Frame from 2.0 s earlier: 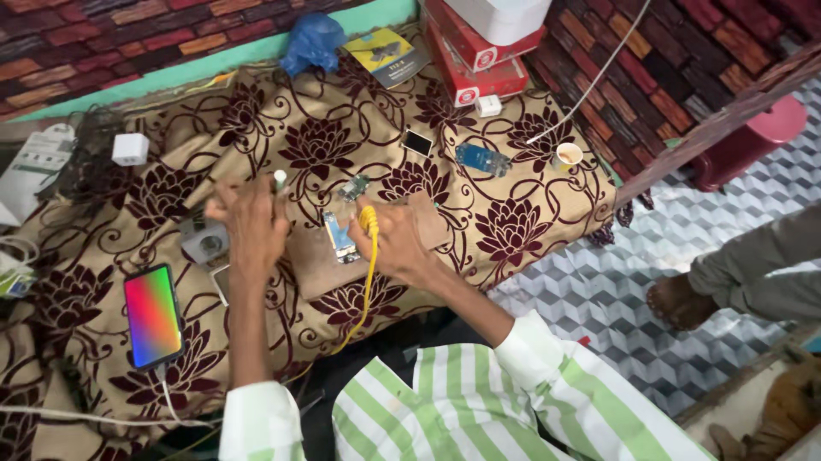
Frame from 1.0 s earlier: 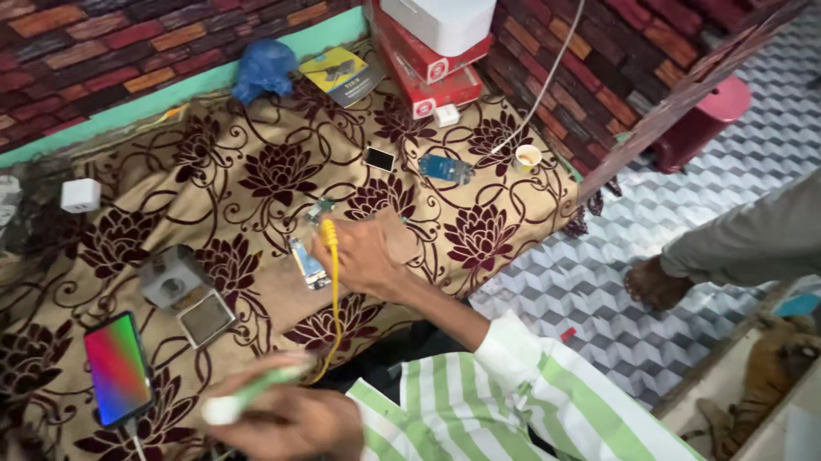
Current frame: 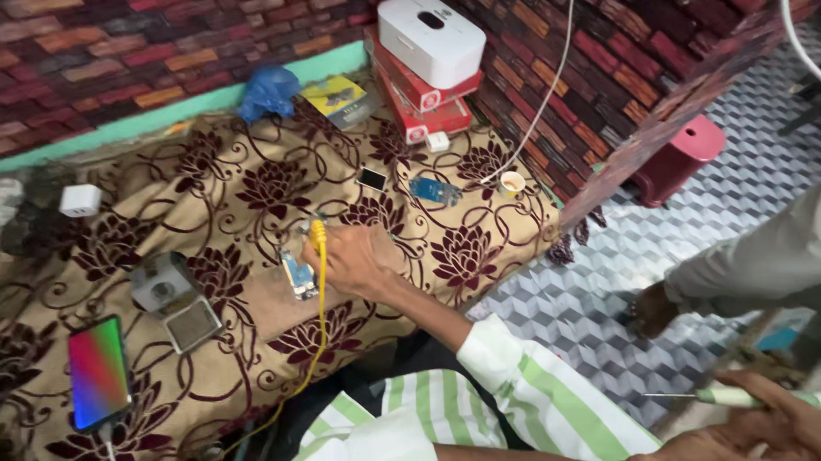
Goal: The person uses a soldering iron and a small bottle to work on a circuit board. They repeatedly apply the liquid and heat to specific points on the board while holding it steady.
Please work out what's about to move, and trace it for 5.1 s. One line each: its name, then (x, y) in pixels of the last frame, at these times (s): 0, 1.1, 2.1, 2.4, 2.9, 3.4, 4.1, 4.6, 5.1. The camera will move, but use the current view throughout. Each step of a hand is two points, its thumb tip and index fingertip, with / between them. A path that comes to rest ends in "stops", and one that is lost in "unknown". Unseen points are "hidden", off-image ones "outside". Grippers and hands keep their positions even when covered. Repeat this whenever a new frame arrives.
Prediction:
yellow soldering iron: (317, 230) (318, 248) (312, 274) (318, 273) (329, 281) (358, 301) (352, 300) stops
green and white screwdriver: (725, 397) hidden (256, 270) (236, 281) (231, 304) (223, 297) (245, 296) (256, 286) (222, 304)
blue and white circuit board: (299, 274) (299, 274) (293, 295) (283, 293) (291, 299) stops
left hand: (751, 379)/(716, 359) (363, 398)/(356, 374) (260, 275)/(262, 268) (237, 288)/(237, 277) (236, 318)/(237, 301) (227, 310)/(225, 293) (248, 298)/(248, 290) (258, 293)/(259, 287) (228, 308)/(216, 299)
right hand: (306, 249)/(317, 251) (300, 250)/(311, 259) (294, 271)/(309, 279) (297, 270)/(313, 279) (317, 278)/(324, 282) (360, 299)/(365, 300) (348, 297)/(352, 296) stops

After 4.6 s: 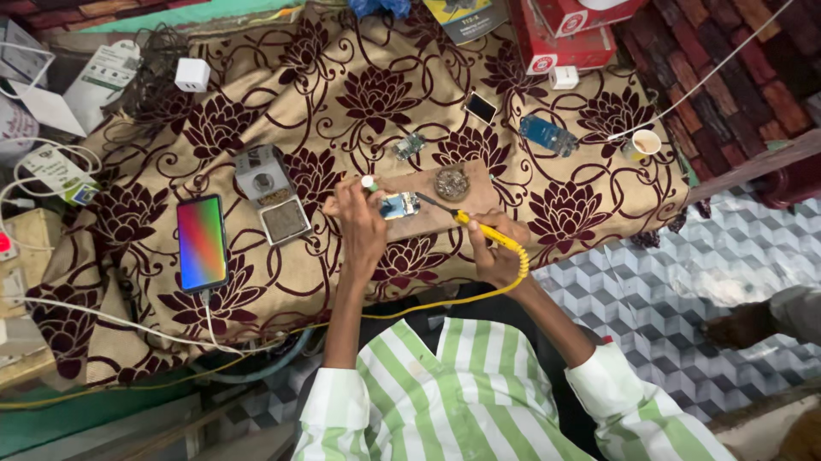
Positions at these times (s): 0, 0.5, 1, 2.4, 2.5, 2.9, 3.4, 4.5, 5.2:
yellow soldering iron: (470, 222) (471, 224) (496, 200) (467, 202) (465, 203) (463, 198) (462, 197) (453, 199) (444, 172)
green and white screwdriver: (371, 186) (338, 195) (343, 194) (342, 205) (345, 208) (342, 206) (342, 207) (346, 211) (342, 223)
left hand: (372, 192)/(372, 187) (343, 200)/(333, 189) (346, 202)/(343, 193) (347, 208)/(345, 205) (349, 211)/(346, 205) (349, 212)/(341, 204) (345, 213)/(345, 209) (354, 217)/(348, 215) (346, 226)/(342, 219)
right hand: (471, 222)/(477, 220) (473, 224)/(478, 222) (505, 204)/(505, 198) (473, 198)/(474, 200) (472, 199)/(473, 201) (470, 195)/(472, 197) (469, 198)/(469, 198) (452, 195)/(454, 198) (424, 172)/(436, 174)

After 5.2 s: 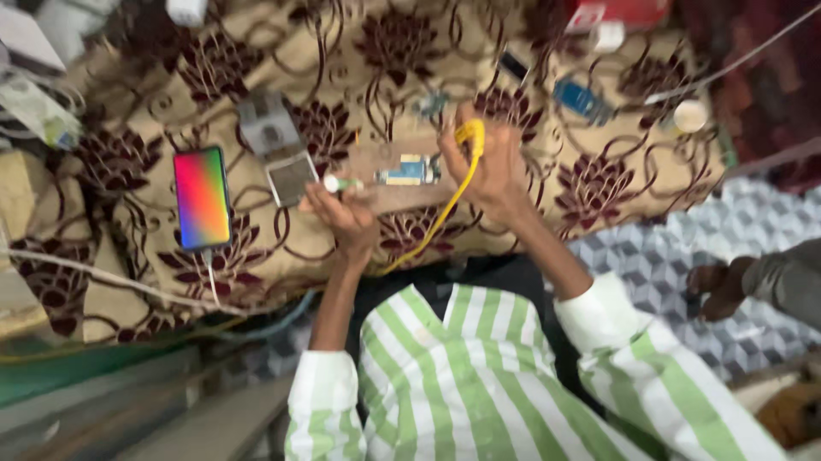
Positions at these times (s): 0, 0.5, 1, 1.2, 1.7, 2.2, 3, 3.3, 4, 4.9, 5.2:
yellow soldering iron: (467, 132) (441, 134) (483, 124) (538, 131) (550, 162) (537, 163) (513, 169) (513, 168) (508, 156) (515, 158) (515, 155)
left hand: (346, 187)/(341, 179) (341, 175)/(345, 164) (342, 180)/(325, 167) (341, 184)/(326, 169) (336, 182)/(327, 170) (334, 185)/(327, 170) (339, 191)/(340, 180) (342, 192)/(342, 180) stops
right hand: (442, 132)/(457, 134) (423, 129)/(436, 132) (482, 108)/(482, 123) (567, 122)/(554, 125) (574, 176)/(570, 164) (553, 165)/(552, 161) (538, 167)/(529, 167) (540, 165)/(528, 165) (542, 131)/(533, 148) (547, 133)/(536, 147) (543, 133)/(541, 158)

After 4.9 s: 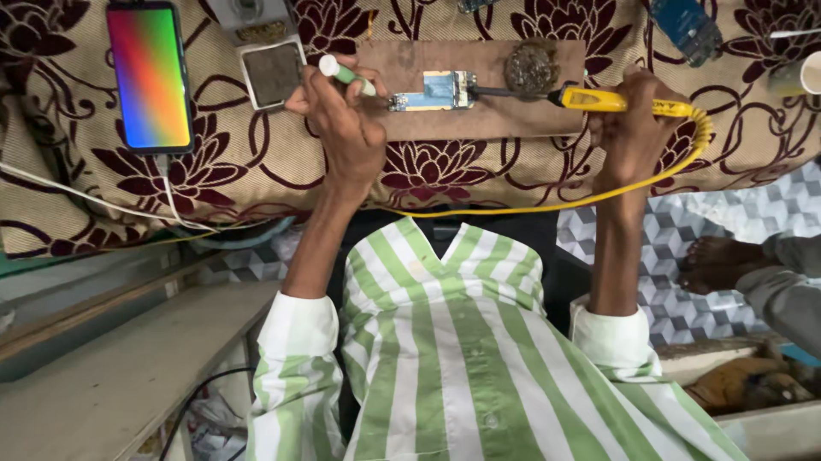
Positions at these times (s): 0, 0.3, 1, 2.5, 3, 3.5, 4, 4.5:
yellow soldering iron: (584, 99) (585, 96) (584, 112) (613, 159) (612, 166) (606, 160) (566, 123) (565, 100)
green and white screwdriver: (344, 74) (344, 83) (347, 82) (427, 73) (434, 78) (437, 73) (429, 66) (439, 68)
blue and white circuit board: (434, 91) (430, 101) (431, 103) (449, 98) (447, 99) (450, 100) (443, 96) (449, 99)
left hand: (352, 96)/(354, 73) (353, 99)/(354, 79) (354, 89)/(359, 80) (422, 86)/(434, 65) (426, 90)/(440, 69) (438, 76)/(441, 65) (427, 80)/(428, 60) (437, 74)/(436, 64)
right hand: (642, 76)/(617, 91) (637, 75)/(619, 109) (630, 95)/(612, 123) (662, 202)/(633, 167) (642, 180)/(631, 163) (647, 160)/(626, 161) (603, 111)/(588, 132) (597, 71)/(588, 113)

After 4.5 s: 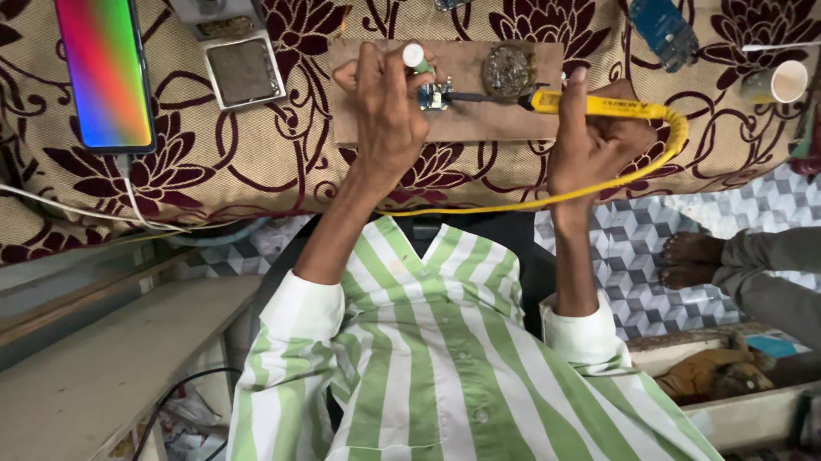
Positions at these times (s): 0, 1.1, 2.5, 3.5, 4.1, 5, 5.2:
yellow soldering iron: (549, 101) (570, 112) (603, 222) (631, 224) (621, 212) (595, 196) (598, 198)
green and white screwdriver: (419, 63) (414, 41) (354, 96) (428, 29) (389, 87) (429, 108) (433, 88)
blue and white circuit board: (430, 96) (432, 82) (421, 92) (428, 85) (445, 114) (447, 106) (449, 96)
left hand: (417, 69)/(417, 58) (404, 64)/(409, 44) (356, 102)/(368, 75) (431, 34)/(430, 11) (388, 96)/(394, 72) (421, 113)/(425, 96) (418, 100)/(433, 78)
right hand: (582, 73)/(572, 115) (601, 97)/(586, 129) (617, 247)/(623, 226) (643, 255)/(654, 233) (633, 245)/(636, 224) (608, 218)/(615, 197) (607, 220)/(616, 196)

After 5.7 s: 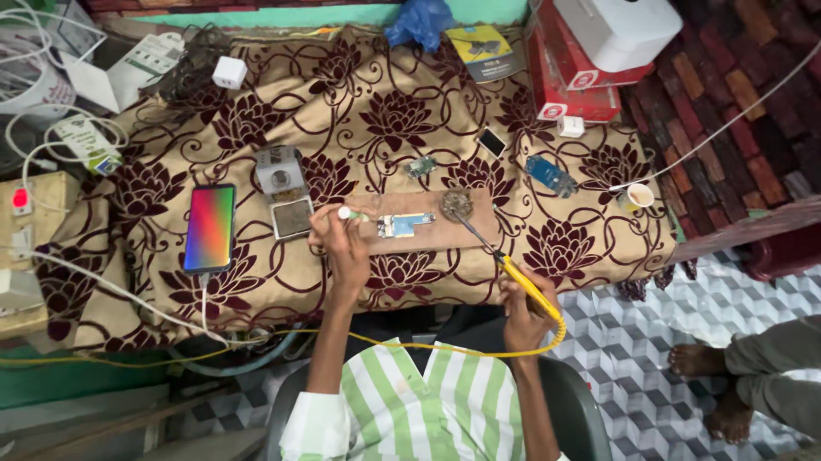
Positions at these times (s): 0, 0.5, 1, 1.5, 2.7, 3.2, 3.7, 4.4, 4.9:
yellow soldering iron: (512, 270) (523, 251) (508, 235) (502, 232) (490, 239) (481, 248) (478, 245) (460, 240) (444, 214)
green and white screwdriver: (351, 215) (366, 224) (373, 229) (371, 229) (363, 226) (364, 231) (364, 226) (371, 226) (375, 232)
left hand: (352, 218)/(352, 210) (367, 232)/(365, 221) (373, 233)/(374, 225) (378, 231)/(374, 226) (366, 231)/(371, 228) (367, 234)/(373, 228) (367, 231)/(370, 224) (371, 231)/(376, 223) (372, 233)/(379, 223)
right hand: (521, 281)/(525, 270) (534, 255)/(530, 248) (513, 238)/(516, 233) (513, 231)/(514, 229) (515, 235)/(502, 237) (504, 242)/(493, 245) (498, 241)/(490, 244) (477, 232)/(476, 244) (457, 201)/(459, 223)

